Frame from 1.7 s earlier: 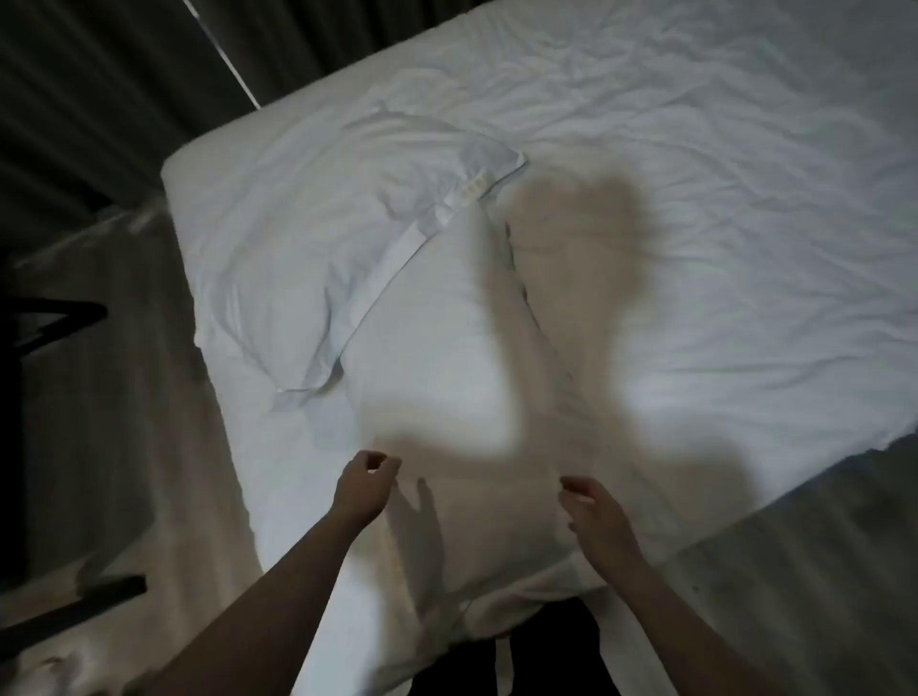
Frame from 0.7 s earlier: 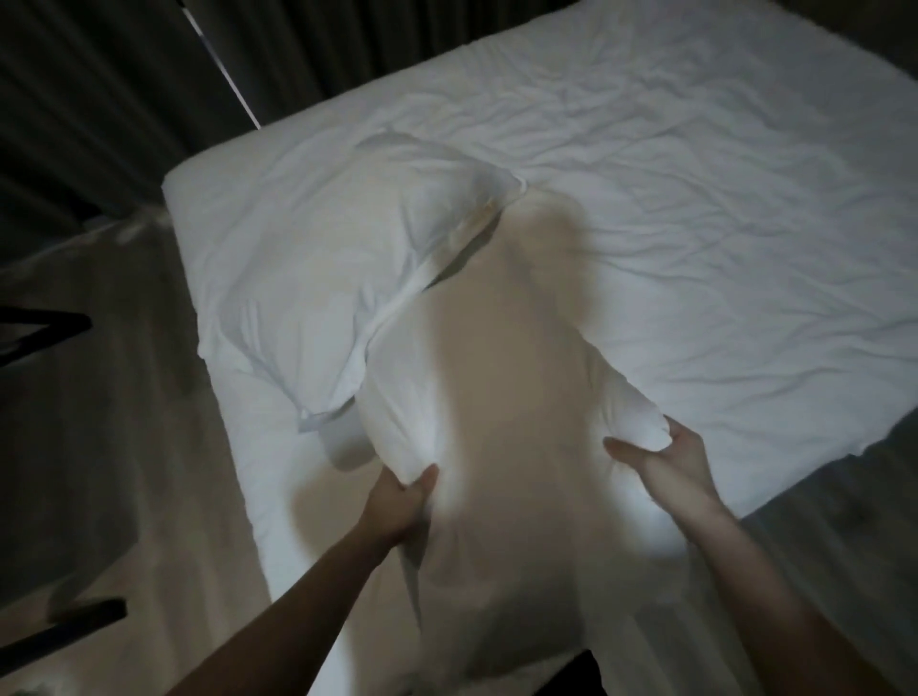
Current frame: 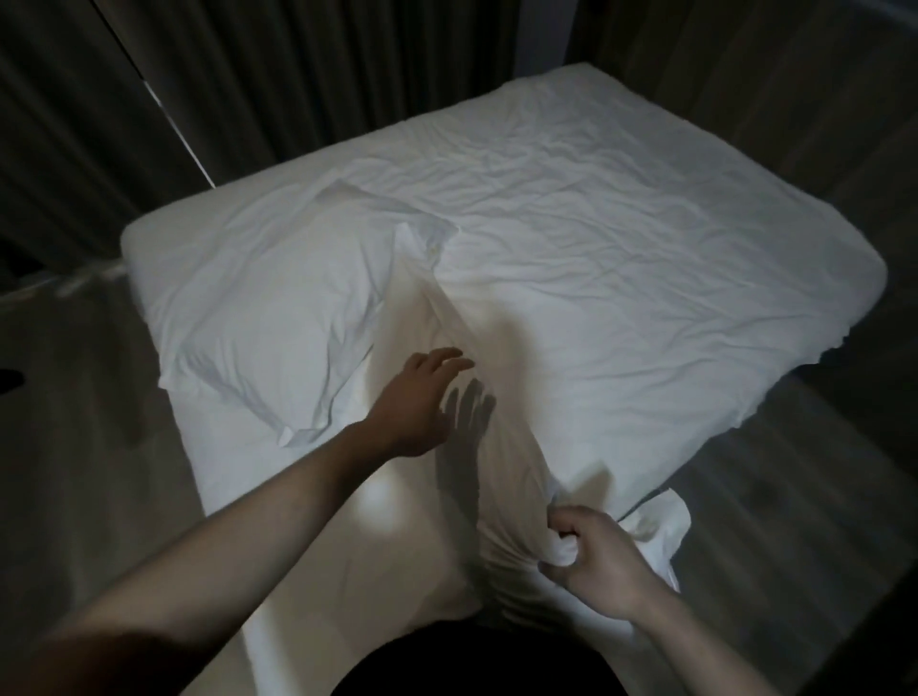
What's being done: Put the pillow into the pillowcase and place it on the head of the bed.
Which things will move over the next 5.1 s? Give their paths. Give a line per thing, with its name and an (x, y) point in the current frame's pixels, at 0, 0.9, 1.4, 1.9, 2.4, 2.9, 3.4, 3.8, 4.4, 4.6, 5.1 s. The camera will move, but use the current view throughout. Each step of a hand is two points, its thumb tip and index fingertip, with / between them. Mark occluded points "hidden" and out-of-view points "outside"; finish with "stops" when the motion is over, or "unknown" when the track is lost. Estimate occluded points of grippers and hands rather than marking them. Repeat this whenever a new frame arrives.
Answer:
white pillow: (480, 459) (474, 493) (434, 502) (434, 491) (508, 459) (521, 496) (586, 455) (734, 430) (868, 250) (894, 202) outside
left hand: (445, 413)/(467, 363) (440, 427)/(435, 426) (386, 478)/(376, 469) (327, 411)/(317, 419) (399, 319)/(376, 330) (381, 511)/(362, 507) (470, 386)/(449, 402) (618, 288)/(608, 300) (786, 134)/(771, 142) (827, 87)/(812, 94) (906, 61)/(893, 68)
right hand: (548, 563)/(560, 555) (617, 521)/(641, 538) (586, 545)/(587, 533) (559, 540)/(574, 554) (704, 456)/(705, 482) (605, 620)/(648, 646) (706, 502)/(742, 529) (887, 414)/(906, 445) outside outside outside

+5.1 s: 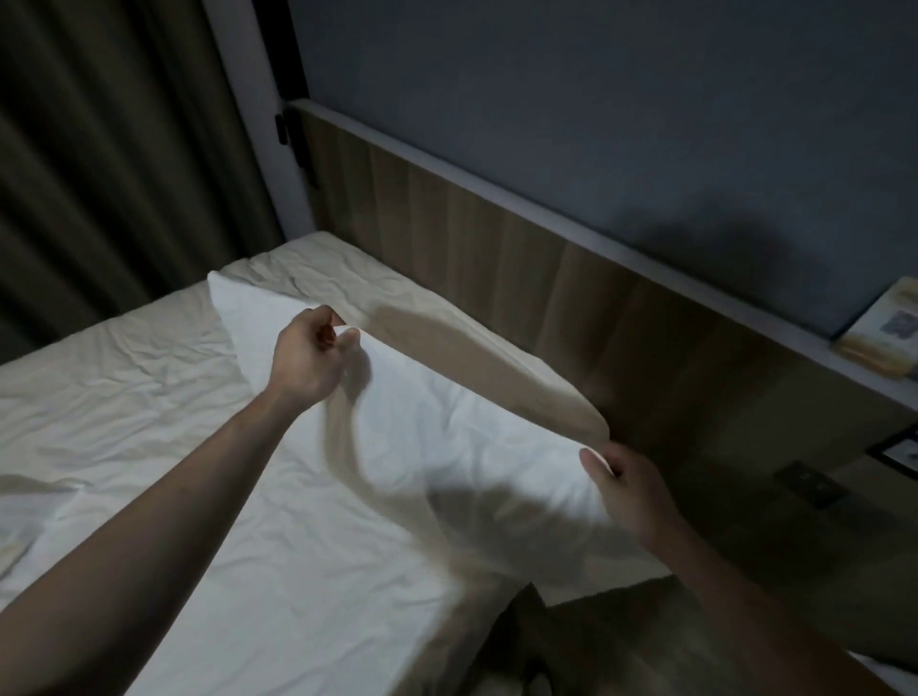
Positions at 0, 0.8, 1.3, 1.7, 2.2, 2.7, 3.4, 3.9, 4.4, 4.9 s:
white pillow: (445, 459) (496, 397) (510, 349) (549, 295) (568, 314) (593, 360) (612, 369) (603, 376) (601, 372) (589, 357)
left hand: (353, 335)/(339, 345) (485, 299)/(481, 305) (530, 261)/(524, 264) (486, 286)/(463, 286) (553, 244)/(546, 195) (549, 284)/(539, 287) (579, 282)/(578, 286) (558, 311)/(529, 297) (550, 277)/(547, 292) (524, 260)/(526, 266)
right hand: (585, 454)/(602, 485) (585, 408)/(595, 419) (557, 343)/(564, 355) (590, 265)/(588, 274) (592, 285)/(598, 295) (602, 321)/(604, 324) (686, 372)/(685, 384) (682, 374)/(681, 380) (670, 367)/(669, 377) (680, 366)/(685, 367)

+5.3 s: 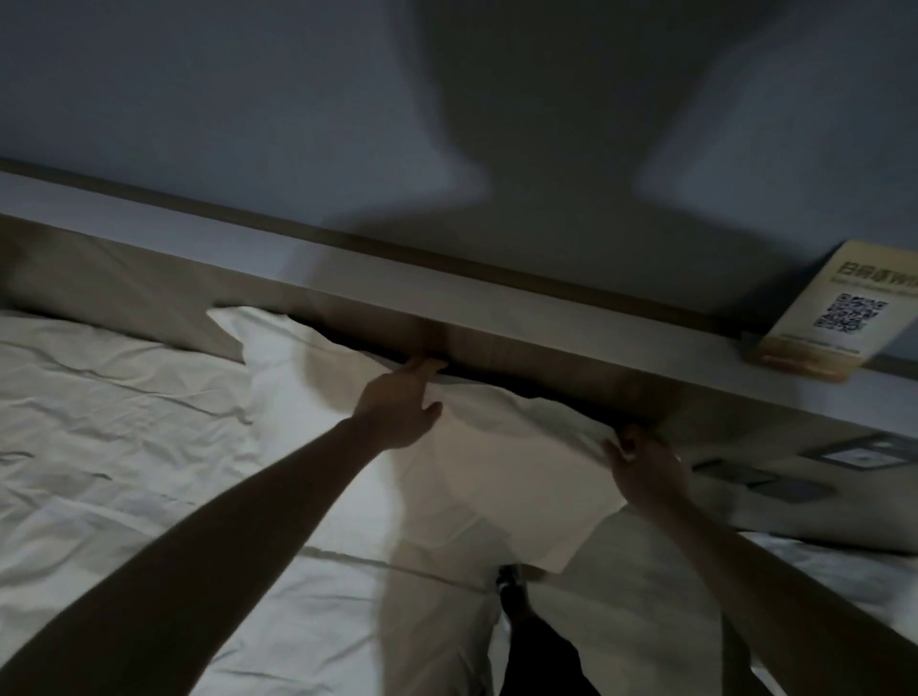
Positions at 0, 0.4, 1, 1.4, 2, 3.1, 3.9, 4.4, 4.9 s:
white pillow: (430, 459) (439, 463) (447, 458) (432, 463) (431, 458) (433, 462) (447, 439) stops
left hand: (439, 403)/(439, 362) (424, 362)/(426, 363) (433, 365)/(435, 363) (312, 392)/(288, 378) (292, 318)/(310, 329) (311, 330)/(301, 335) (372, 591)/(378, 549) outside outside
right hand: (607, 443)/(620, 450) (620, 454)/(627, 429) (631, 443)/(659, 433) (495, 438)/(506, 402) (468, 407)/(474, 375) (511, 422)/(514, 383) (532, 547)/(525, 515) outside outside

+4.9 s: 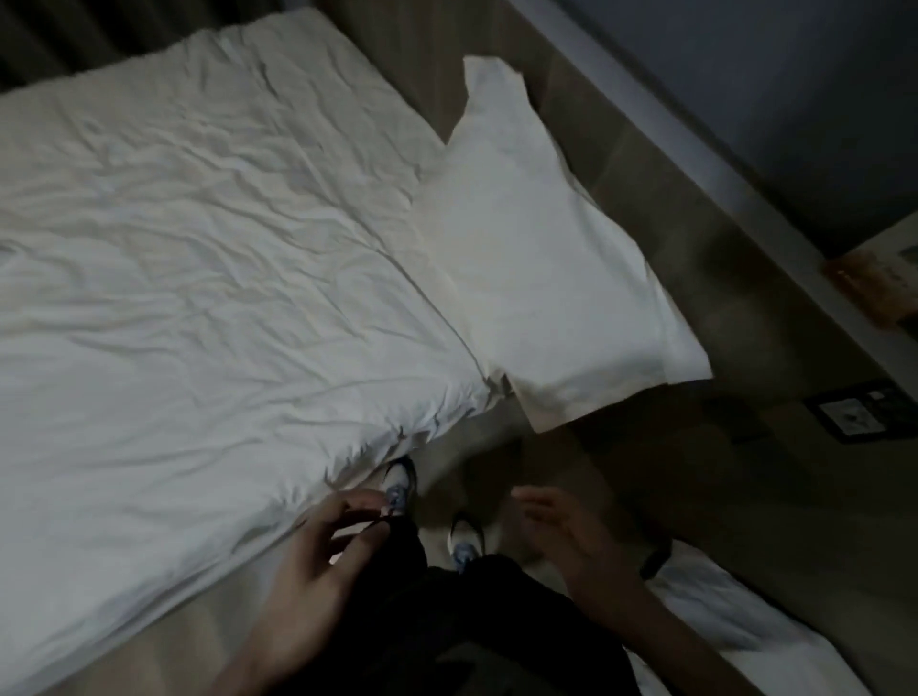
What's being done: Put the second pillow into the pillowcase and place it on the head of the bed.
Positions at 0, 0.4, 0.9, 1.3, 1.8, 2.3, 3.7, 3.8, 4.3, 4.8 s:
left hand: (382, 533)/(389, 518) outside/(216, 689) outside outside outside outside outside outside outside outside
right hand: (523, 523)/(513, 497) (374, 651)/(358, 621) outside outside outside outside outside outside outside outside

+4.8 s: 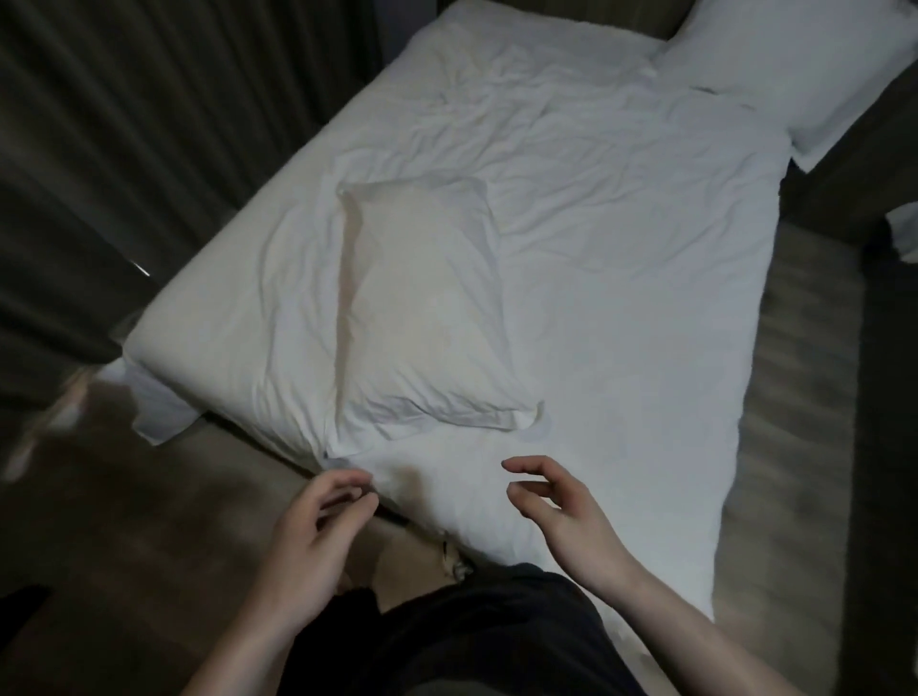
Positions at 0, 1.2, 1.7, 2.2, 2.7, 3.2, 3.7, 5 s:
white pillow with gold lettering: (426, 304) (426, 304) (426, 304) (404, 278) (375, 290) (372, 329) (288, 349) (134, 231)
left hand: (376, 503)/(375, 486) (321, 314)/(322, 316) (349, 275)/(349, 278) (347, 278)/(353, 273) (328, 251)/(375, 218) (323, 264)/(320, 259) (227, 270)/(220, 265) outside
right hand: (513, 487)/(504, 468) (410, 356)/(415, 346) (475, 326)/(504, 343) (428, 301)/(440, 295) (377, 326)/(372, 324) (385, 363)/(406, 364) (283, 292)/(287, 299) (63, 133)/(33, 113)

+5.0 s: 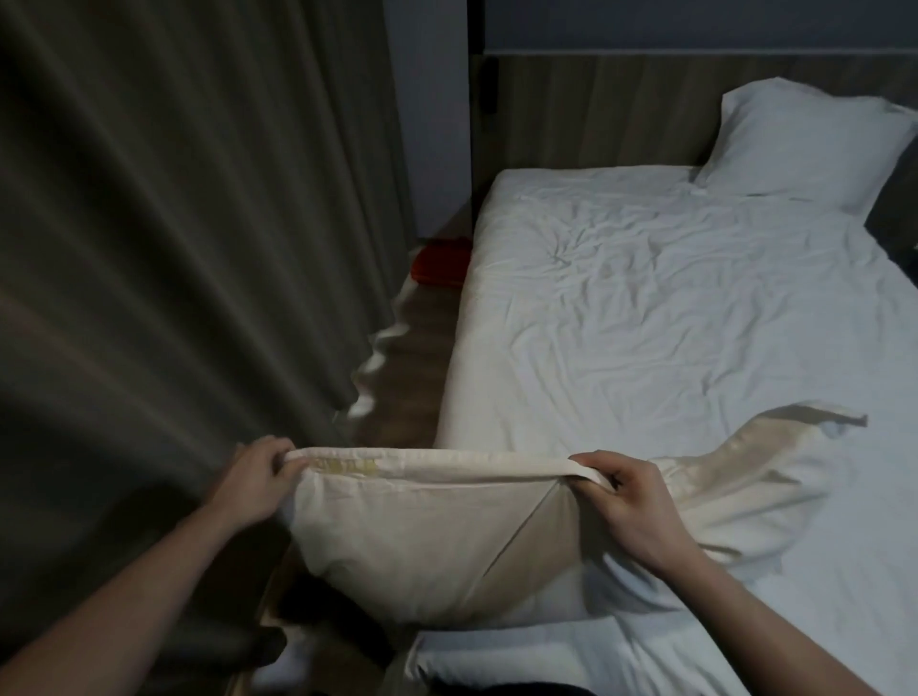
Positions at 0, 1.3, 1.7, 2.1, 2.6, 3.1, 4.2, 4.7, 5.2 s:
white pillow with gold lettering: (531, 538) (385, 343) (425, 260) (431, 213) (463, 165) (493, 124) (510, 110) (518, 157) (530, 176)
left hand: (306, 460)/(294, 477) (275, 236)/(274, 247) (314, 180)/(313, 190) (351, 139)/(340, 153) (397, 96)/(388, 111) (424, 73)/(416, 85) (449, 89)/(449, 92) (460, 135)/(457, 140) (475, 148)/(471, 155)
right hand: (572, 478)/(561, 473) (442, 313)/(433, 307) (467, 236)/(460, 234) (478, 190)/(472, 185) (505, 149)/(501, 148) (529, 108)/(526, 108) (541, 96)/(539, 98) (544, 132)/(541, 137) (556, 143)/(560, 150)

